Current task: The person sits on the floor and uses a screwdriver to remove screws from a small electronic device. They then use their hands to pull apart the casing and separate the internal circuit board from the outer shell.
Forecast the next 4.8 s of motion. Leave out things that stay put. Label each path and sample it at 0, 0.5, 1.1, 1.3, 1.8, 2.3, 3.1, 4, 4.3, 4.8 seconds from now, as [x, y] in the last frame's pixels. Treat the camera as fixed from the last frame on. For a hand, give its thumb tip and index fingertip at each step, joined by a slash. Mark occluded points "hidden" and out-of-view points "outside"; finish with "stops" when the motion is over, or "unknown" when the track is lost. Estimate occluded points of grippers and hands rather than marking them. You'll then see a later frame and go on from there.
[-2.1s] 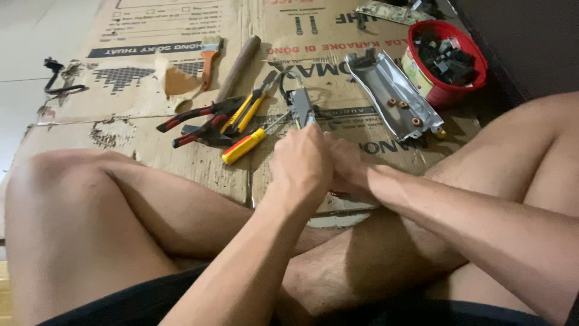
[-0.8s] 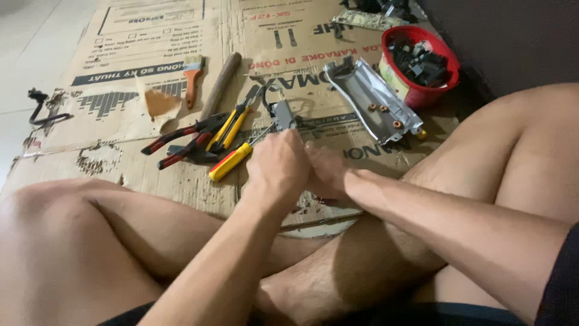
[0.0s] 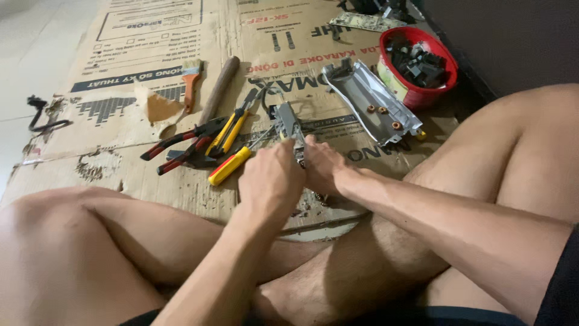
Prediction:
circuit board with gray heatsink and casing: [295, 137] [291, 141] [294, 157] [299, 155] [291, 150] [291, 153] [299, 157] [289, 149] [294, 154] [300, 156]
left hand: [292, 165]/[298, 152] [279, 171]/[284, 162] [275, 168]/[284, 172] [278, 161]/[286, 174] [281, 167]/[292, 167] [280, 167]/[287, 172] [283, 153]/[282, 164] [272, 163]/[280, 155] [272, 159]/[275, 169] [280, 163]/[281, 170]
right hand: [294, 175]/[307, 151] [298, 142]/[305, 148] [293, 177]/[311, 170] [295, 166]/[305, 171] [292, 161]/[299, 157] [302, 148]/[311, 162] [297, 170]/[303, 172] [290, 157]/[291, 149] [291, 162]/[297, 158] [297, 168]/[302, 167]

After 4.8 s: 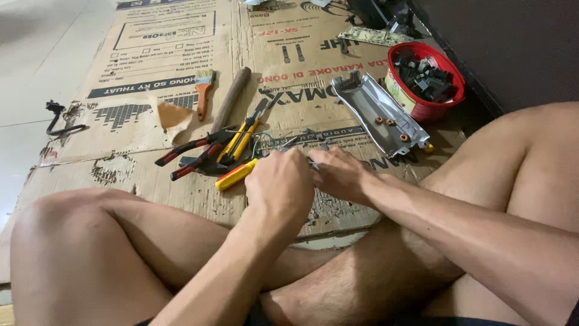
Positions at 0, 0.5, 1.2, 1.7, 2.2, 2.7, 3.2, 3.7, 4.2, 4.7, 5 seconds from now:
circuit board with gray heatsink and casing: [313, 166] [302, 160] [307, 166] [309, 165] [317, 168] [312, 164] [316, 167] [303, 166] stops
screwdriver with thin metal shaft: [297, 164] [297, 164] [289, 165] hidden hidden hidden hidden [304, 178] [305, 171] [294, 169] [295, 168]
left hand: [295, 172]/[296, 179] [290, 177]/[296, 167] [290, 177]/[294, 164] [292, 169]/[301, 173] [292, 156]/[286, 164] [294, 166]/[288, 172] [297, 159]/[294, 171] [299, 191]/[301, 182] [300, 178]/[304, 173] [290, 174]/[291, 166] [292, 174]/[293, 167]
right hand: [309, 178]/[314, 176] [302, 168]/[302, 157] [313, 157]/[326, 146] [314, 167]/[321, 174] [308, 173]/[316, 166] [307, 176]/[314, 173] [313, 175]/[315, 173] [312, 178]/[305, 164] [309, 177]/[308, 158] [301, 164]/[312, 164] [309, 160]/[309, 171]

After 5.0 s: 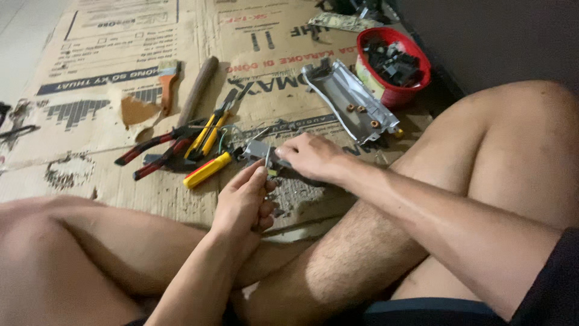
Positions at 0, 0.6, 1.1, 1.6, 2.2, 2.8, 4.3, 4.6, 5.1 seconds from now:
circuit board with gray heatsink and casing: [273, 157] [278, 156] [282, 158] [278, 159] [282, 157] [289, 160] [290, 156] [283, 159] [278, 158]
left hand: [263, 167]/[265, 160] [265, 169]/[273, 166] [276, 176]/[281, 176] [260, 177]/[268, 180] [262, 174]/[274, 175] [267, 159]/[266, 171] [280, 167]/[269, 174] [272, 175]/[272, 184] [268, 169]/[271, 179]
right hand: [280, 152]/[282, 164] [292, 162]/[288, 158] [279, 175]/[285, 166] [282, 175]/[294, 169] [279, 171]/[291, 168] [287, 173]/[285, 162] [291, 166]/[294, 162] [284, 170]/[293, 169] [280, 174]/[290, 174]

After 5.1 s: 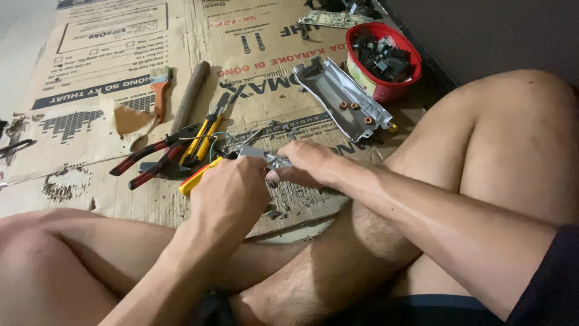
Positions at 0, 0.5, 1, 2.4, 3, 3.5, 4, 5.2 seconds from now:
circuit board with gray heatsink and casing: [271, 160] [273, 153] [274, 143] [265, 159] [261, 157] [261, 163] [265, 158] [265, 156]
screwdriver with thin metal shaft: hidden hidden [255, 182] [262, 166] [253, 164] [254, 166] [252, 161] [245, 159]
left hand: [259, 173]/[264, 183] [244, 194]/[248, 179] [252, 200]/[256, 187] [255, 186]/[265, 174] [247, 173]/[249, 163] [252, 178]/[255, 167] [252, 175]/[257, 165] [246, 177]/[250, 161]
right hand: [275, 176]/[286, 175] [277, 160]/[286, 152] [282, 163]/[293, 152] [266, 176]/[270, 168] [260, 170]/[254, 151] [261, 154]/[261, 154] [269, 169]/[275, 159] [267, 162]/[271, 152]

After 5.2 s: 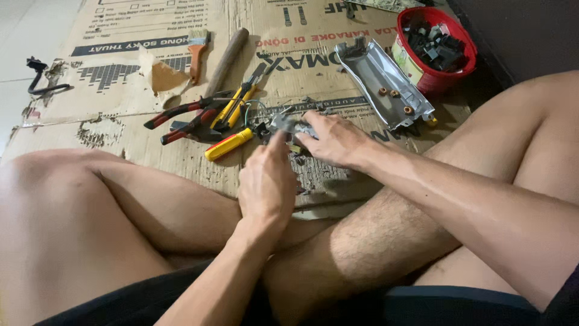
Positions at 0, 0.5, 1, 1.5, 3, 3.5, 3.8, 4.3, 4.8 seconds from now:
left hand: [281, 146]/[285, 133] [271, 144]/[282, 155] [279, 132]/[283, 142] [280, 141]/[283, 129] [274, 136]/[276, 128] [269, 144]/[282, 143] [273, 144]/[283, 142] [263, 135]/[272, 145] [277, 148]/[280, 134]
right hand: [301, 136]/[304, 128] [299, 136]/[301, 122] [299, 134]/[302, 129] [300, 138]/[302, 129] [301, 143]/[306, 136] [312, 143]/[310, 129] [312, 143]/[310, 131] [311, 129]/[307, 129] [311, 145]/[304, 129]

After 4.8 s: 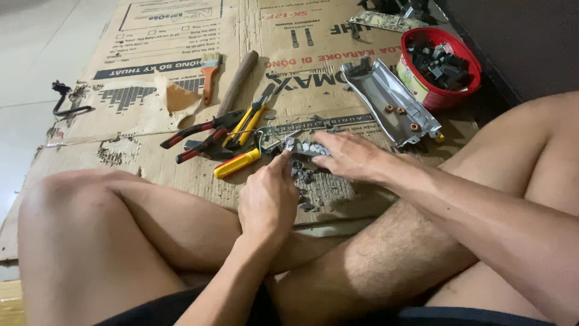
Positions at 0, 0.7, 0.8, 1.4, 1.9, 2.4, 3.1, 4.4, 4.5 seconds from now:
circuit board with gray heatsink and casing: [306, 148] [306, 149] [305, 149] [303, 146] [305, 147] [310, 149] [307, 145] [319, 149] [319, 151]
screwdriver with thin metal shaft: [290, 148] [282, 157] [259, 167] hidden hidden hidden [265, 130] hidden hidden
left hand: [286, 168]/[289, 154] [280, 164]/[280, 158] [260, 175]/[259, 171] [292, 162]/[299, 162] [295, 160]/[300, 160] [291, 154]/[293, 160] [271, 145]/[270, 130] [302, 152]/[291, 164] [301, 153]/[289, 163]
right hand: [318, 164]/[312, 148] [315, 166]/[316, 154] [316, 166]/[317, 154] [309, 156]/[310, 148] [304, 150]/[304, 142] [307, 155]/[307, 145] [309, 151]/[318, 148] [315, 164]/[331, 163] [312, 162]/[330, 160]

